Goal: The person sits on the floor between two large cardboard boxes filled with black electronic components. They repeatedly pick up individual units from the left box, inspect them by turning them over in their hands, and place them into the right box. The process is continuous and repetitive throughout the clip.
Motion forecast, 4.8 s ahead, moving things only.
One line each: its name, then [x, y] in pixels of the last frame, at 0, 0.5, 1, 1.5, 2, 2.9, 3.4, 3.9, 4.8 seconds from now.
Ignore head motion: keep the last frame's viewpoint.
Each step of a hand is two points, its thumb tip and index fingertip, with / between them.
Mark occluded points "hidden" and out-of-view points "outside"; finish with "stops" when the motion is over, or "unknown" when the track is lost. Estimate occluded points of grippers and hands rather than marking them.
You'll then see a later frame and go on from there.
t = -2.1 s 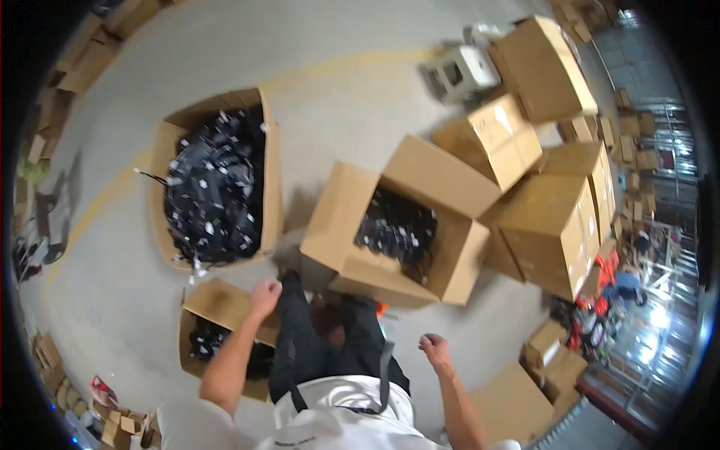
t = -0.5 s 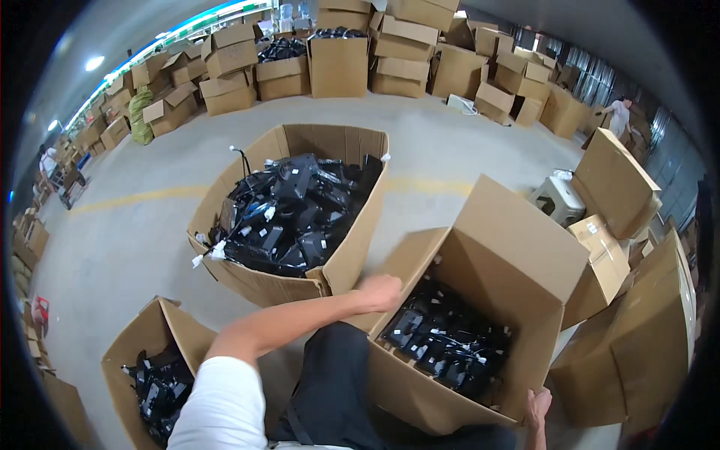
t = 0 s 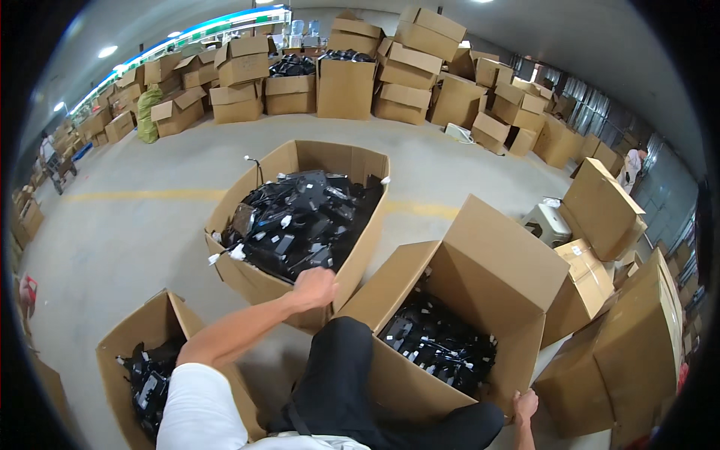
open cardboard box with raised flaps: [450, 326] [465, 325] stops
large cardboard box heaped with black units: [302, 225] [305, 239] stops
black display unit with cable: hidden [309, 215] [376, 284] [446, 291] [407, 284] [408, 359] [448, 359] [524, 317] [407, 376]
black display unit with cable: hidden hidden hidden [290, 226] [400, 265] [419, 333] [459, 336] [533, 288] [406, 382]
left hand: [336, 286]/[324, 287] [314, 245]/[306, 207] [356, 282]/[365, 270] [286, 222]/[281, 210] [409, 320]/[385, 267] [379, 311]/[403, 332] [435, 371]/[434, 326] [508, 346]/[518, 274] [434, 295]/[453, 270]
right hand: [517, 392]/[524, 396] [522, 392]/[533, 386] [385, 307]/[390, 287] [460, 306]/[458, 298] [379, 351]/[418, 299] [450, 354]/[443, 349] [464, 372]/[483, 352] [546, 336]/[574, 301] [419, 363]/[417, 374]

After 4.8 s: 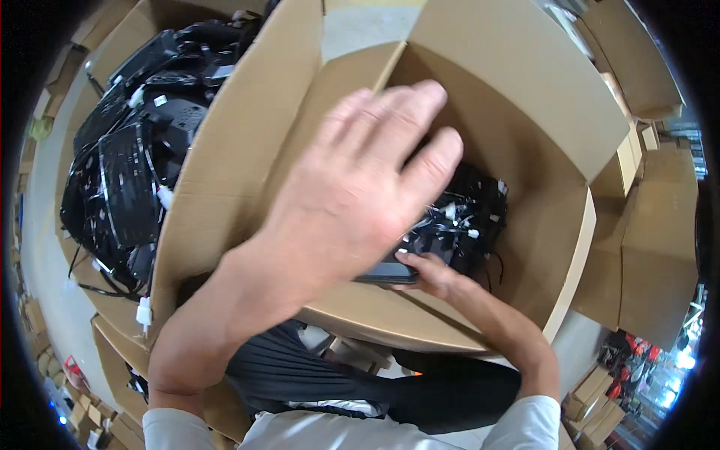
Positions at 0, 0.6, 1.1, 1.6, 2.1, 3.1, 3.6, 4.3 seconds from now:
black display unit with cable: [129, 186] [112, 162] [115, 248] [302, 206] hidden outside outside [411, 276]
black display unit with cable: hidden hidden hidden [88, 155] hidden [460, 422] outside hidden
left hand: [400, 196]/[448, 138] [134, 145]/[95, 130] [70, 281]/[66, 209] [87, 204]/[86, 194] unknown
right hand: [399, 253]/[400, 257] [417, 234]/[418, 234] [168, 286]/[187, 202] [340, 272]/[338, 221] unknown

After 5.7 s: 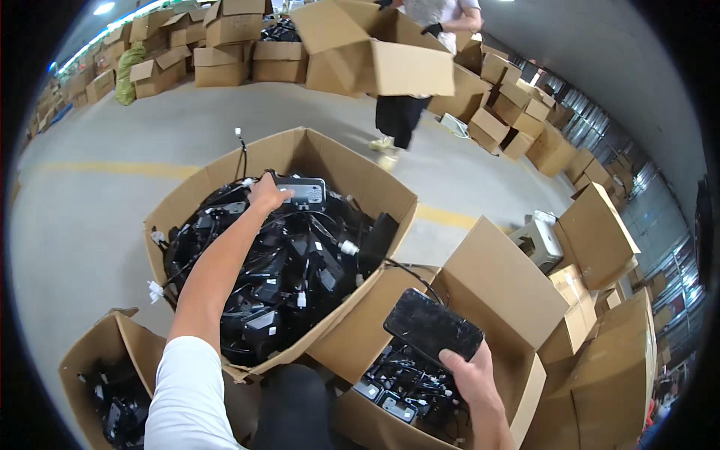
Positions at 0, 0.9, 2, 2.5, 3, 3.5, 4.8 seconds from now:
black display unit with cable: [433, 327] [505, 356] [527, 403] [432, 427] [418, 430] hidden hidden
black display unit with cable: [299, 192] [473, 378] [509, 426] hidden hidden hidden hidden
left hand: [291, 185]/[271, 173] [476, 389]/[469, 325] [505, 405]/[535, 397] [436, 369]/[461, 354] [414, 369]/[447, 348] [426, 362]/[440, 347] [272, 332]/[267, 311]
right hand: [445, 352]/[449, 331] [508, 401]/[516, 361] [566, 376]/[545, 362] [445, 420]/[443, 424] [422, 438]/[434, 435] [420, 439]/[434, 431] [458, 360]/[454, 347]

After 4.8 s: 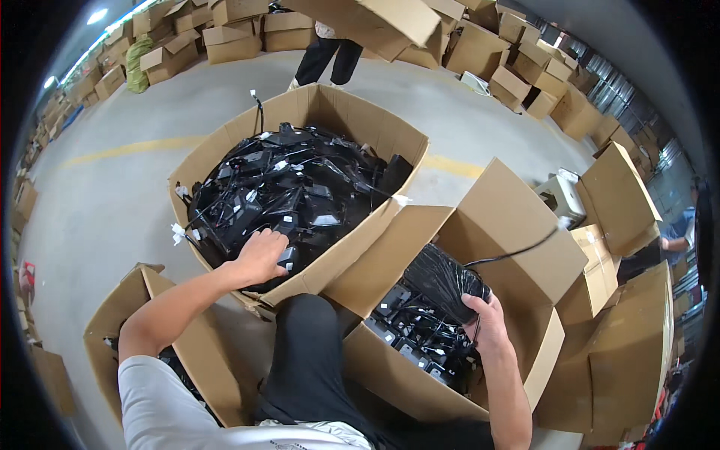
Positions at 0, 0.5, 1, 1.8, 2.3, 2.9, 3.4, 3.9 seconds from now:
black display unit with film-covered screen: [447, 281] [457, 258] [470, 270] [480, 297] [462, 328] [470, 319] [459, 342] [464, 322]
black display unit with cable: [283, 259] [330, 204] [448, 312] [458, 322] [449, 347] [447, 352] [445, 357] [426, 351]
left hand: [284, 271]/[279, 249] [304, 190]/[306, 164] [426, 289]/[428, 258] [433, 298]/[429, 259] [430, 357]/[424, 302] [459, 358]/[455, 327] [440, 377]/[448, 337] [431, 344]/[427, 326]
right hand: [464, 294]/[461, 282] [480, 279]/[482, 264] [418, 348]/[419, 320] [466, 351]/[498, 322] [455, 367]/[472, 345] [445, 390]/[475, 371] [446, 371]/[458, 339] [449, 360]/[458, 349]

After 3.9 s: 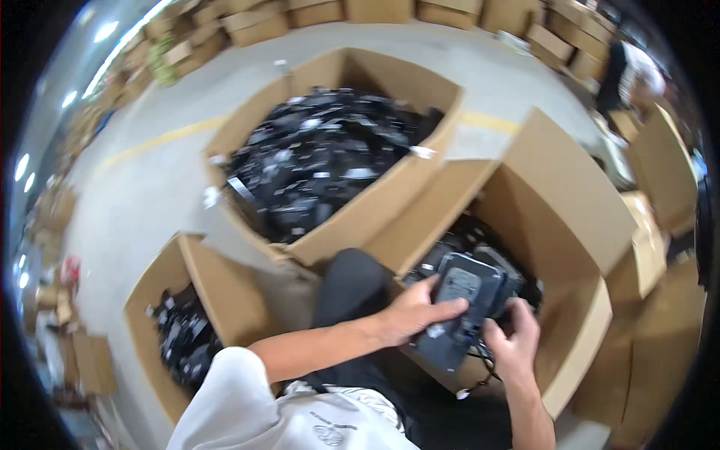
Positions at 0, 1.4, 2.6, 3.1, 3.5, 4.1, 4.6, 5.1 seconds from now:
black display unit with film-covered screen: [503, 281] [476, 285] [455, 305] [449, 311] [445, 307] [461, 277] [514, 246] [539, 272]
black display unit with cable: [458, 312] [276, 260] [351, 231] [409, 255] [415, 256] [365, 288] [433, 266] [555, 305]
left hand: [462, 303]/[462, 284] [244, 254]/[250, 232] [323, 237]/[327, 215] [413, 278]/[405, 251] [417, 280]/[410, 256] [403, 310]/[422, 282] [483, 276]/[493, 265] [527, 290]/[526, 277]
right hand: [484, 325]/[495, 312] [486, 301]/[491, 288] [471, 321]/[469, 300] [467, 320]/[460, 299] [464, 317]/[458, 297] [466, 319]/[465, 293] [515, 353]/[509, 332] [617, 336]/[612, 320]

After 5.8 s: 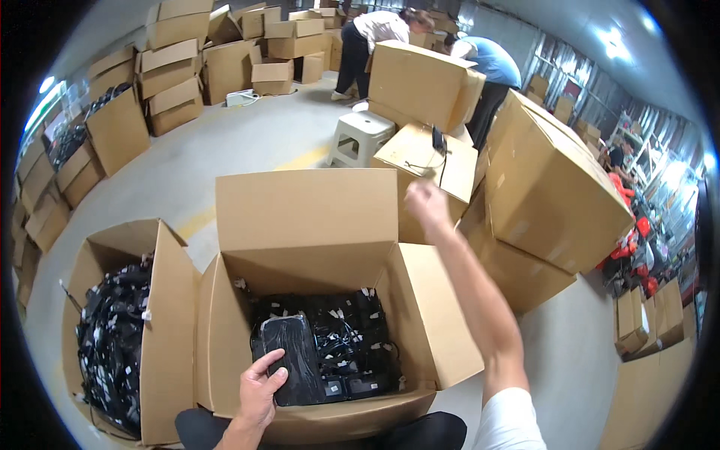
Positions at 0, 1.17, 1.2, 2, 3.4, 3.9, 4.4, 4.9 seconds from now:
open cardboard box with raised flaps: [321, 321] [349, 314] [346, 317] [365, 317] [378, 369] [364, 352] [361, 329] [383, 324]
black display unit with film-covered screen: [289, 360] [443, 315] [438, 319] [461, 349] [459, 359] [460, 356] [446, 355] [461, 343]
black display unit with cable: [439, 141] hidden hidden [313, 197] [323, 224] [392, 152] [408, 161] [408, 161]
left hand: [285, 372]/[280, 352] [260, 325]/[260, 315] [257, 327]/[258, 316] [286, 317]/[289, 295] [320, 215]/[322, 213] [381, 138]/[385, 133] [249, 286]/[237, 278] [282, 344]/[281, 339]
right hand: [412, 186]/[408, 191] [441, 313]/[449, 304] [440, 314]/[449, 307] [465, 348]/[476, 341] [461, 361]/[468, 357] [454, 361]/[468, 360] [443, 351]/[454, 354] [461, 341]/[472, 338]

